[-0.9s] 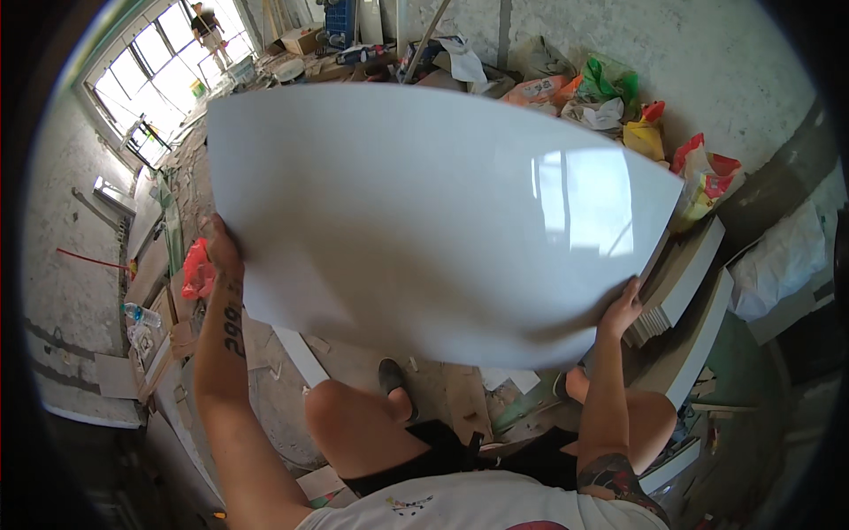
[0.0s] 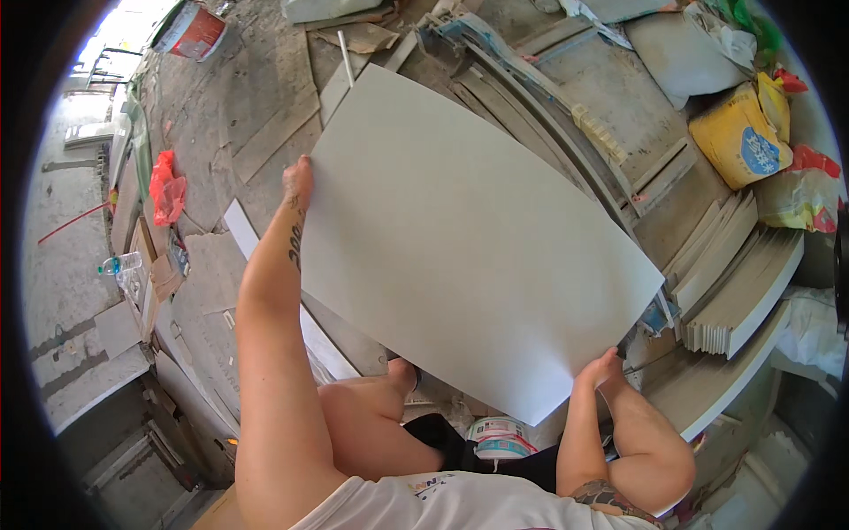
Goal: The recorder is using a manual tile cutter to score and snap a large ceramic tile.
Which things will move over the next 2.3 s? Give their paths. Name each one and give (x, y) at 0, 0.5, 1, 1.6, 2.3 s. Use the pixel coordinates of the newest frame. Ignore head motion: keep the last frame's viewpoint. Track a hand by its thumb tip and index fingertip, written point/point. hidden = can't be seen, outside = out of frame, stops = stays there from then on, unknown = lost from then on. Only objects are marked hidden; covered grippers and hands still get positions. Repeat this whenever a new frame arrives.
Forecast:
large white ceramic tile: (471, 238) (472, 259) (468, 253) (490, 241) (498, 232)
left hand: (303, 155)/(303, 168) (314, 147)/(319, 161) (347, 141)/(346, 148) (383, 120)/(376, 132) (401, 109)/(388, 119)
right hand: (616, 348)/(601, 342) (594, 362)/(582, 364) (594, 364)/(584, 361) (599, 357)/(588, 358) (603, 346)/(588, 349)

